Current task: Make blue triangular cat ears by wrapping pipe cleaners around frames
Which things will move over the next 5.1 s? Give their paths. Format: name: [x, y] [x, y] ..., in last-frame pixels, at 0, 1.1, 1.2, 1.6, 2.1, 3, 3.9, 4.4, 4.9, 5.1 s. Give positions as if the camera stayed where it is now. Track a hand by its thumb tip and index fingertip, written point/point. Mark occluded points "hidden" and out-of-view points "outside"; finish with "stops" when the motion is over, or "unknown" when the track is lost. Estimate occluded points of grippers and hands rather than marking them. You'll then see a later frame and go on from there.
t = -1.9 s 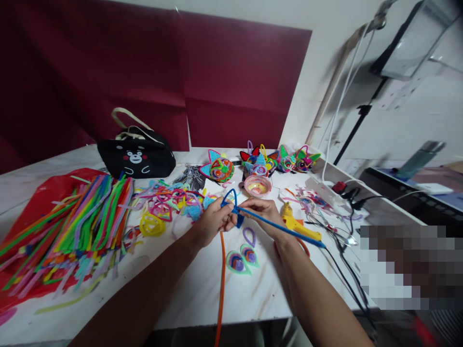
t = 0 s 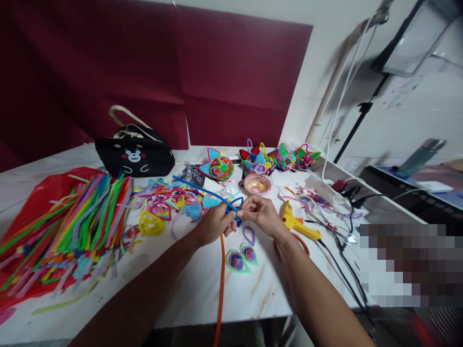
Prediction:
left hand: [236, 213]/[235, 218] [240, 207]/[235, 208] [239, 205]/[235, 208] [237, 205]/[229, 209] [237, 204]/[230, 209] [236, 204]/[229, 208] [233, 200]/[226, 207] stops
right hand: [238, 218]/[245, 210] [241, 212]/[252, 202] [241, 212]/[252, 203] [239, 212]/[251, 203] [239, 211]/[251, 204] [237, 213]/[248, 200] [238, 212]/[250, 201] [238, 212]/[249, 201] [241, 212]/[251, 202] [240, 213]/[246, 200]

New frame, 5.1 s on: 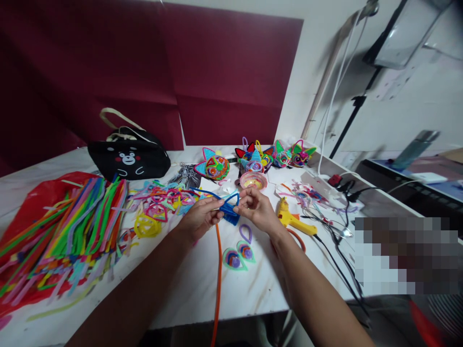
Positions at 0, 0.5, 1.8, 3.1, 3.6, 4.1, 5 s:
left hand: [226, 202]/[217, 205] [229, 204]/[223, 206] [230, 205]/[226, 207] [233, 207]/[230, 200] [233, 207]/[230, 202] [229, 205]/[229, 202] [224, 201]/[223, 197]
right hand: [234, 212]/[241, 199] [231, 211]/[232, 207] [232, 211]/[232, 207] [234, 208]/[233, 205] [233, 207]/[234, 208] [231, 209]/[235, 200] [235, 204]/[233, 196]

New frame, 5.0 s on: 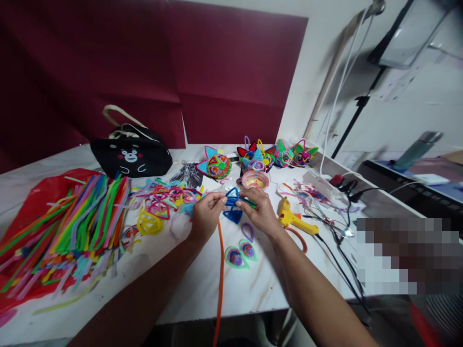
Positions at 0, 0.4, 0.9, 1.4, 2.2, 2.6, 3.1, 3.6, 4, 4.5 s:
left hand: [227, 199]/[226, 196] [228, 199]/[226, 196] [235, 203]/[232, 204] [233, 200]/[232, 203] [235, 203]/[233, 204] [234, 204]/[232, 207] [233, 203]/[231, 207] [233, 204]/[233, 208] [235, 206]/[235, 208] [235, 209]/[231, 215]
right hand: [238, 203]/[236, 195] [238, 202]/[235, 202] [238, 203]/[236, 207] [239, 203]/[239, 208] [238, 205]/[238, 209] [238, 206]/[238, 209] [244, 205]/[239, 207] [240, 207]/[236, 204] [239, 208]/[238, 206] [237, 211]/[240, 209]

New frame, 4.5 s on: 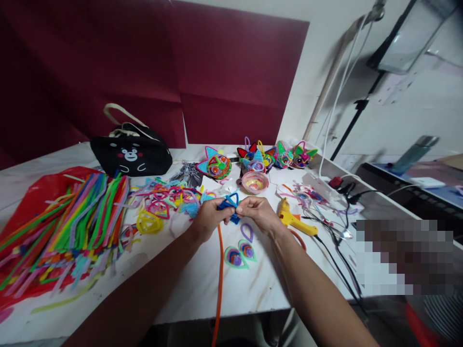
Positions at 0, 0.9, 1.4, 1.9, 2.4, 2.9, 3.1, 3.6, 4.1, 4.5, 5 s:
left hand: [235, 210]/[231, 215] [234, 207]/[232, 211] [234, 208]/[232, 203] [234, 208]/[231, 202] [230, 198]/[226, 202] [233, 202]/[230, 206] [234, 202]/[231, 205] [233, 202]/[231, 207] [235, 206]/[234, 206] stops

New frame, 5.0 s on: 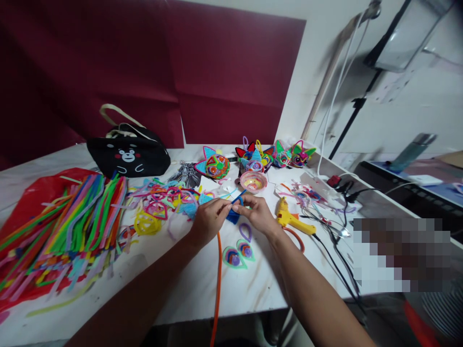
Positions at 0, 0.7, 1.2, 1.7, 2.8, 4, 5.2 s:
right hand: [233, 208]/[235, 209] [235, 203]/[239, 188] [237, 201]/[236, 197] [235, 202]/[234, 202] [240, 202]/[237, 203] [230, 203]/[232, 207] [233, 202]/[234, 208]

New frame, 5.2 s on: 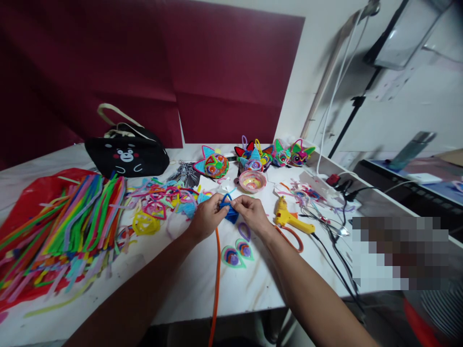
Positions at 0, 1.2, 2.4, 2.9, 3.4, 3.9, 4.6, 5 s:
left hand: [230, 210]/[229, 203] [229, 202]/[227, 205] [229, 202]/[228, 205] [230, 205]/[228, 202] [228, 206]/[228, 204] [226, 199]/[224, 200] stops

